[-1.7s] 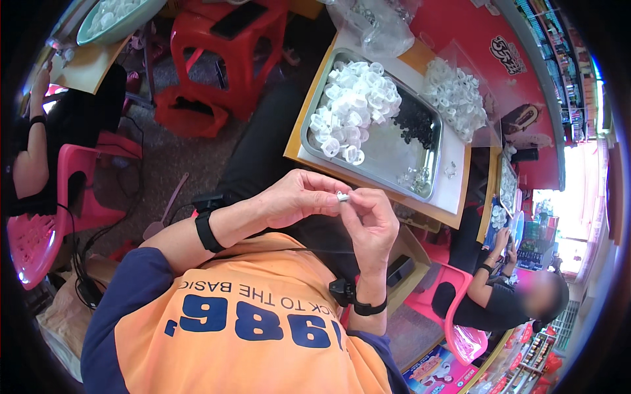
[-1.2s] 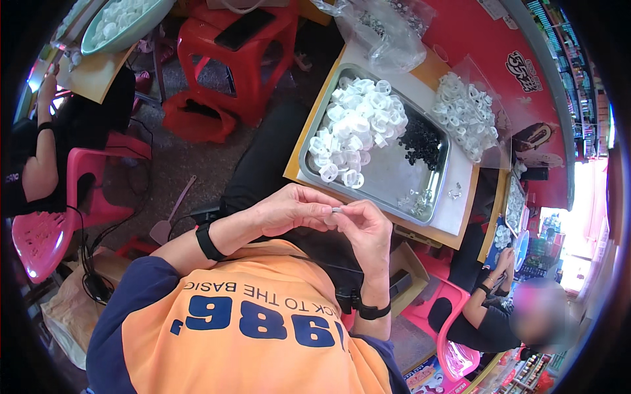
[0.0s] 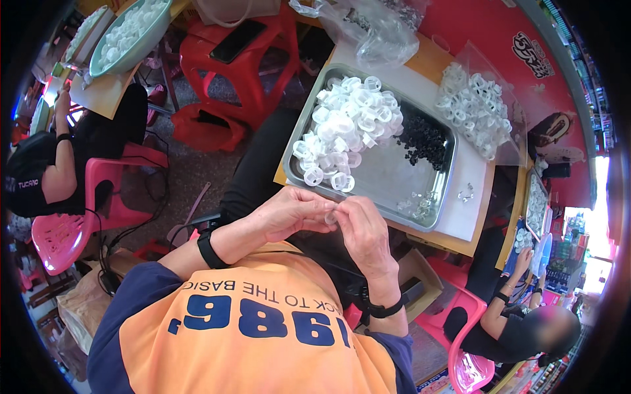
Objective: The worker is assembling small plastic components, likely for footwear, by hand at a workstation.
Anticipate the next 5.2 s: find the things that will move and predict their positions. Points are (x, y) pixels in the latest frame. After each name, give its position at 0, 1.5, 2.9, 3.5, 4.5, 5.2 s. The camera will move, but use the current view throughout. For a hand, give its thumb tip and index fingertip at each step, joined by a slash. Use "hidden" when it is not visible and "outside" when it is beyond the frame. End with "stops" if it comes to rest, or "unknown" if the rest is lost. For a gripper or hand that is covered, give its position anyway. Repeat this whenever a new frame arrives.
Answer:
left hand: (325, 201)/(334, 208) (321, 219)/(328, 210) (327, 208)/(337, 203) (326, 212)/(334, 207) (327, 218)/(336, 212) (325, 225)/(334, 210)
right hand: (338, 212)/(341, 205) (335, 219)/(343, 219) (342, 214)/(348, 210) (340, 216)/(344, 214) (338, 218)/(344, 216) (335, 217)/(342, 205)

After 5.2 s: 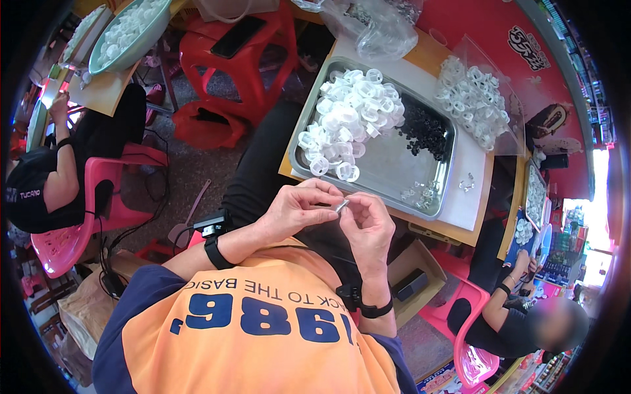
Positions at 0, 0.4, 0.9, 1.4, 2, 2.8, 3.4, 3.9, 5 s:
translucent white plastic cap: (341, 206) (339, 203) (337, 204) (337, 207) (334, 204) (336, 209) (336, 209) (333, 204) (335, 218)
left hand: (331, 216)/(340, 200) (333, 211)/(340, 197) (328, 203)/(336, 196) (328, 204)/(337, 199) (323, 196)/(333, 194) (328, 205)/(336, 200) (330, 205)/(337, 201) (326, 199)/(335, 197) (327, 208)/(336, 209)
right hand: (341, 208)/(347, 195) (346, 204)/(355, 195) (347, 210)/(351, 207) (344, 207)/(348, 202) (350, 210)/(356, 207) (343, 208)/(347, 205) (342, 208)/(345, 203) (340, 203)/(341, 198) (345, 219)/(339, 208)

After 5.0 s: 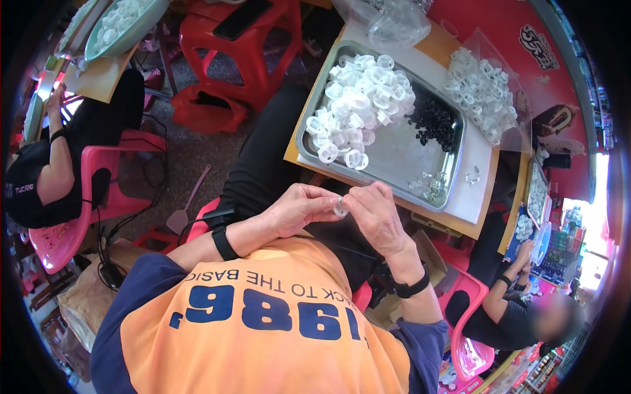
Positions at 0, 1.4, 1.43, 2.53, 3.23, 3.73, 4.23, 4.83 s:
translucent white plastic cap: (341, 207) (347, 202) (348, 201) (359, 202) (362, 208) (363, 202) (360, 201) (358, 205)
left hand: (333, 197)/(342, 198) (333, 204)/(336, 197) (334, 205)/(336, 197) (343, 213)/(348, 206) (345, 216)/(351, 210) (348, 210)/(352, 204) (344, 206)/(348, 199) (344, 210)/(347, 205)
right hand: (352, 209)/(346, 198) (349, 209)/(356, 203) (348, 209)/(356, 202) (354, 210)/(368, 200) (355, 213)/(370, 212) (357, 208)/(372, 204) (359, 208)/(366, 204) (356, 212)/(365, 212)

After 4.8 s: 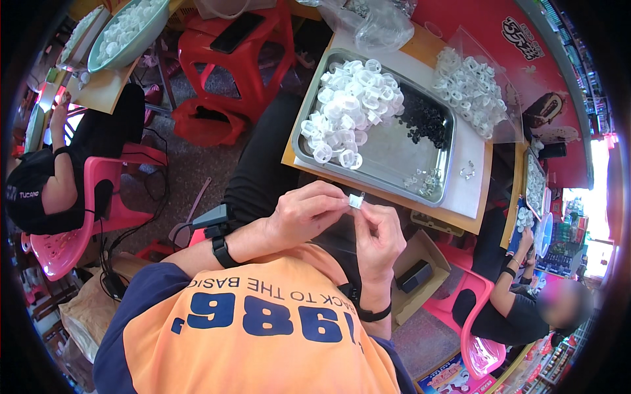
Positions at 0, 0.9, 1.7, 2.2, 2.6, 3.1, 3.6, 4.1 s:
left hand: (341, 208)/(343, 201) (346, 206)/(349, 198) (343, 209)/(349, 202) (341, 212)/(345, 206) (346, 193)/(348, 185) (352, 189)/(360, 183) (349, 193)/(357, 186) (353, 193)/(360, 191)
right hand: (353, 209)/(362, 208) (355, 203)/(368, 194) (355, 208)/(369, 210) (351, 210)/(365, 215) (361, 195)/(366, 193) (367, 194)/(368, 191) (360, 195)/(367, 189) (362, 197)/(369, 195)

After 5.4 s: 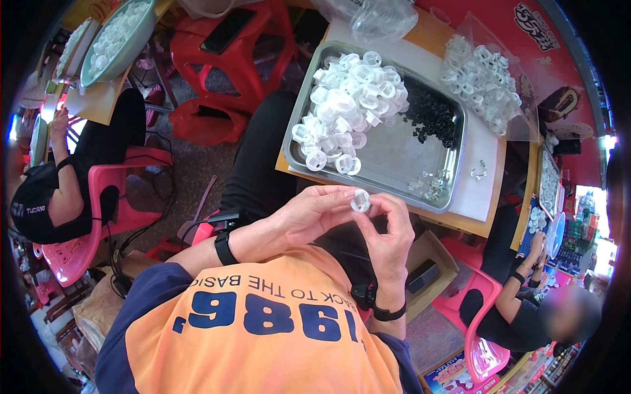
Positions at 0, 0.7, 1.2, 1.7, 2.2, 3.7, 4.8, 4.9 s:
translucent white plastic cap: (360, 201) (335, 183) (342, 175) (340, 170) (340, 176) (362, 191) stops
small black insert: hidden hidden (416, 166) hidden hidden (374, 186) (366, 188) (366, 188)
left hand: (349, 190)/(361, 193) (318, 167)/(336, 169) (326, 163)/(344, 164) (325, 157)/(340, 155) (324, 163)/(339, 161) (349, 187)/(359, 177) (353, 199)/(361, 186) (354, 200)/(361, 186)
right hand: (352, 215)/(369, 203) (416, 138)/(417, 132) (429, 156)/(423, 156) (399, 174)/(400, 165) (388, 171)/(388, 164) (378, 189)/(380, 182) (368, 193)/(373, 188) (368, 193)/(373, 187)

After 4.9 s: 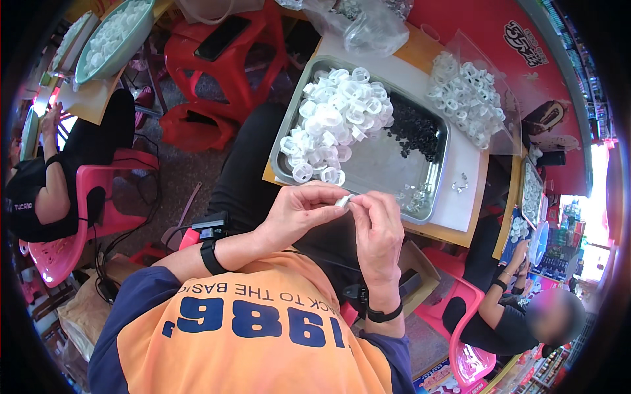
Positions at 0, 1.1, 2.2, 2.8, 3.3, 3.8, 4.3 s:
translucent white plastic cap: (343, 202) (346, 206) (346, 207) (349, 214) (347, 214) (347, 203) (348, 204)
small black insert: (350, 199) hidden (361, 215) (356, 214) (352, 216) hidden hidden
right hand: (351, 204)/(357, 199) (350, 208)/(357, 203) (360, 218)/(368, 215) (356, 218)/(364, 213) (354, 218)/(361, 214) (349, 208)/(353, 202) (346, 213)/(354, 205)

